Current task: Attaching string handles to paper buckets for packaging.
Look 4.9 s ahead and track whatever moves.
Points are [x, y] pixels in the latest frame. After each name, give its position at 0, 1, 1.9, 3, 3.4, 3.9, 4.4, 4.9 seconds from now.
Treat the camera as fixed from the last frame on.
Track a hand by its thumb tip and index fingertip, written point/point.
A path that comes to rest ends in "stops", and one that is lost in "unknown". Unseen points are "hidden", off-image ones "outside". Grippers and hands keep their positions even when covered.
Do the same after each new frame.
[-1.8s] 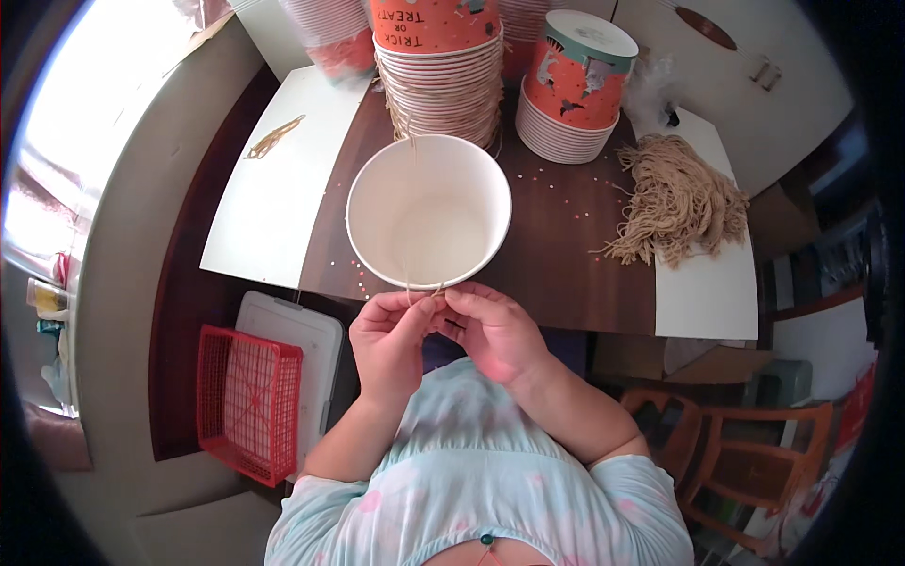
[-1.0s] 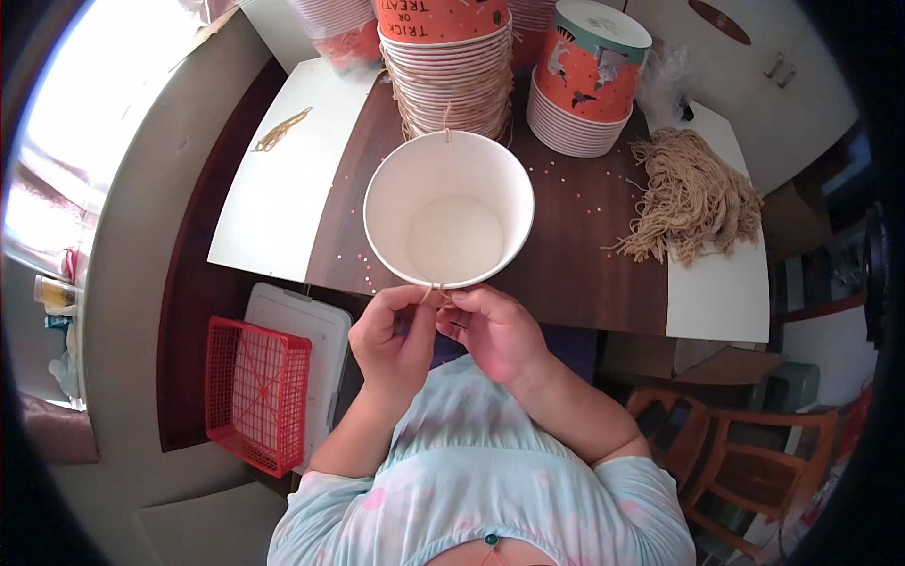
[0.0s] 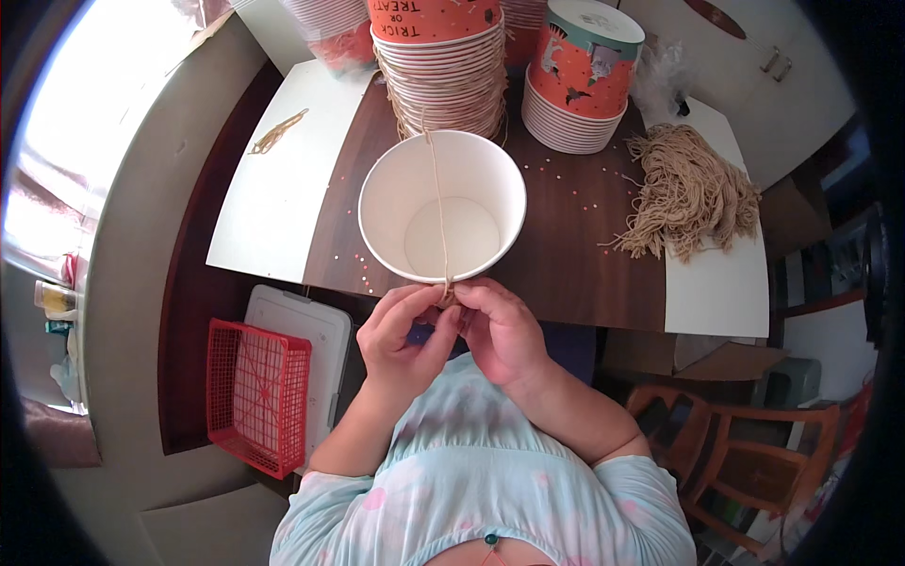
orange paper bucket with white interior: [443, 205] [451, 190] [463, 188] [404, 216] [404, 225] [278, 79] outside outside
tan twine string: [445, 262] [432, 264] [440, 247] [402, 258] [424, 230] hidden hidden hidden
left hand: [443, 306]/[441, 290] [430, 287]/[436, 283] [435, 282]/[440, 280] [374, 289]/[385, 301] [455, 349]/[451, 354] [259, 206]/[214, 100] outside [455, 99]/[402, 53]
right hand: [466, 285]/[452, 278] [489, 290]/[501, 280] [467, 282]/[468, 265] [446, 304]/[450, 290] [462, 169]/[451, 95] [500, 153]/outside outside [591, 62]/[606, 35]

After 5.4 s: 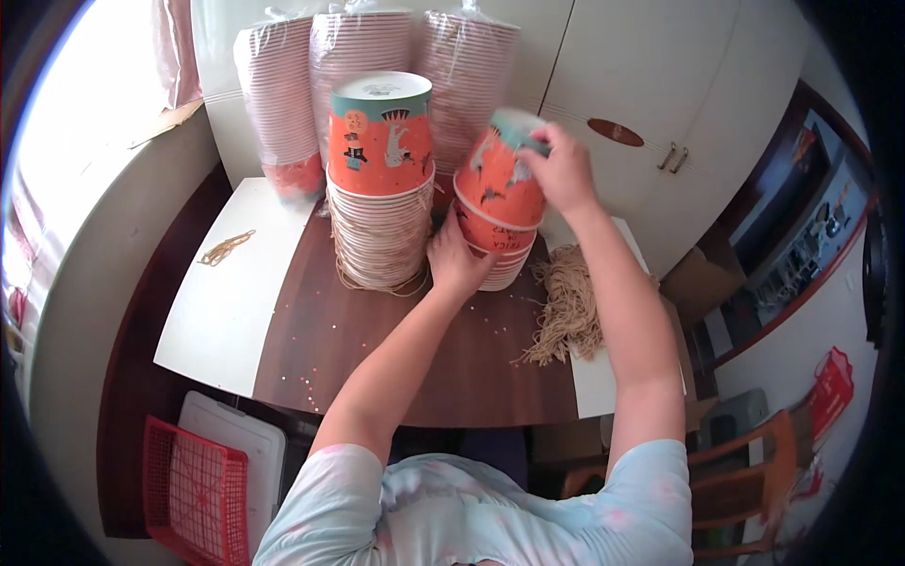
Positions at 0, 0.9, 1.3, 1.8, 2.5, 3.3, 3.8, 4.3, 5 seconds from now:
orange paper bucket with white interior: [506, 170] [449, 332] [445, 335] [449, 340] [449, 340] [449, 340] [446, 338] [450, 341] [465, 337]
tan twine string: hidden hidden hidden [527, 344] [535, 383] [449, 302] [402, 310] [402, 316] [422, 345]
left hand: [494, 256]/[448, 205] [389, 314]/[402, 296] [397, 310]/[402, 290] [449, 443]/[455, 430] [467, 432]/[471, 430] [371, 313]/[376, 305] [384, 314]/[392, 306] [386, 321]/[394, 312] [386, 352]/[385, 348]
right hand: [522, 149]/[536, 135] [499, 372]/[490, 374] [544, 358]/[543, 349] [518, 379]/[520, 373] [494, 433]/[489, 424] [425, 315]/[428, 315] [408, 311]/[413, 315] [408, 316]/[411, 322] [435, 384]/[434, 336]

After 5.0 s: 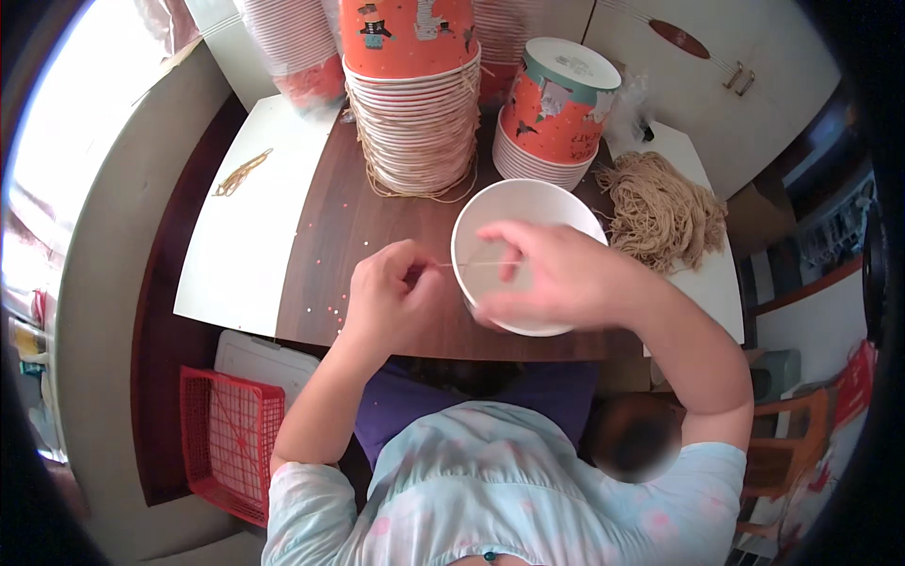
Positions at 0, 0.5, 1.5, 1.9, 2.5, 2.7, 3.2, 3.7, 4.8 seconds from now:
orange paper bucket with white interior: [529, 255] [500, 236] [485, 261] [417, 250] [422, 258] [413, 266] [413, 259] [505, 255] [420, 252]
tan twine string: [474, 263] [489, 303] [484, 340] [475, 327] [450, 352] [451, 357] [434, 341] [493, 342] [455, 329]
left hand: [429, 273]/[427, 268] [450, 302]/[463, 304] [477, 355]/[479, 347] [467, 344]/[462, 333] [429, 367]/[433, 327] [439, 365]/[421, 334] [424, 344]/[409, 330] [471, 340]/[473, 323] [439, 340]/[443, 331]
right hand: [491, 315]/[489, 252] [507, 317]/[524, 309] [502, 350]/[497, 344] [481, 323]/[472, 315] [476, 349]/[476, 343] [473, 355]/[476, 349] [451, 355]/[450, 347] [514, 347]/[520, 341] [469, 321]/[452, 319]

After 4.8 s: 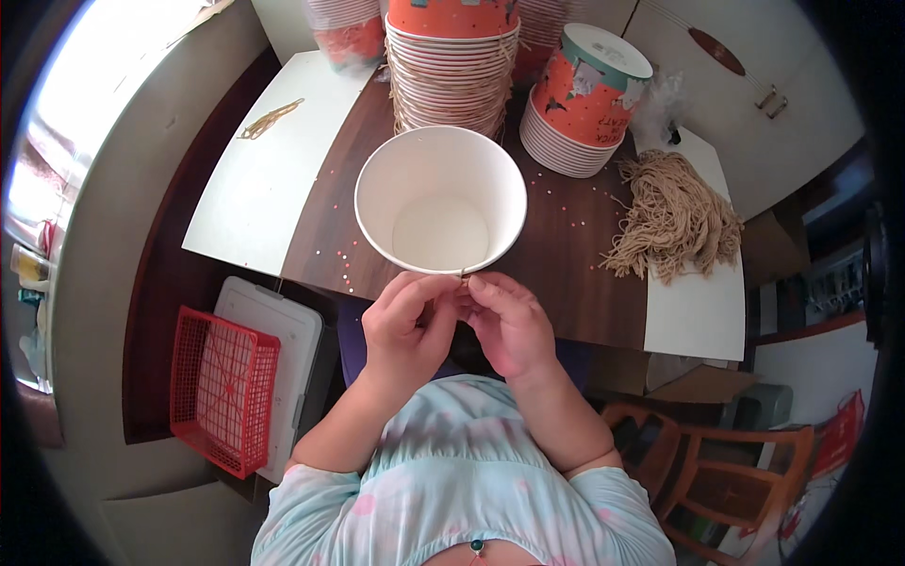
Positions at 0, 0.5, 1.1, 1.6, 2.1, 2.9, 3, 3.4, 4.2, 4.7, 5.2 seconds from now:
orange paper bucket with white interior: [440, 200] [455, 196] [441, 199] [449, 192] [462, 192] [561, 217] stops
tan twine string: [462, 283] [466, 280] [464, 280] [468, 292] [473, 311] [542, 209] [522, 225] [534, 245] [626, 243] [544, 204] [555, 253]
left hand: [445, 292]/[450, 282] [460, 301]/[465, 289] [441, 294]/[442, 286] [449, 323]/[448, 319] [443, 368]/[449, 368] [530, 202]/[523, 232] [509, 218]/[507, 243] [517, 259]/[521, 275] [503, 314]/[502, 300] [477, 186]/[481, 176] [483, 188]/[493, 175]
right hand: [478, 278]/[461, 274] [487, 275]/[465, 273] [491, 263]/[502, 266] [480, 290]/[484, 268] [486, 266]/[493, 260] [518, 232]/[503, 189] [539, 219]/[529, 210] [552, 230]/[549, 233] [527, 299]/[518, 281] [524, 186]/[527, 190] [518, 187]/[521, 192]

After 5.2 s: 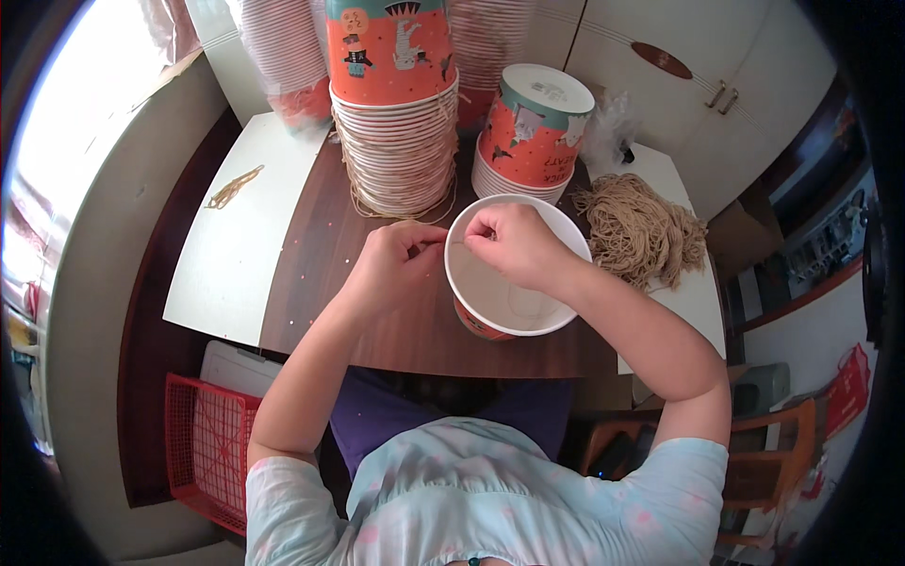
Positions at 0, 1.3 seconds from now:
orange paper bucket with white interior: [515, 267] [490, 286]
tan twine string: [513, 300] [463, 330]
left hand: [437, 248]/[446, 233] [442, 313]/[456, 317]
right hand: [470, 242]/[475, 246] [485, 347]/[489, 331]

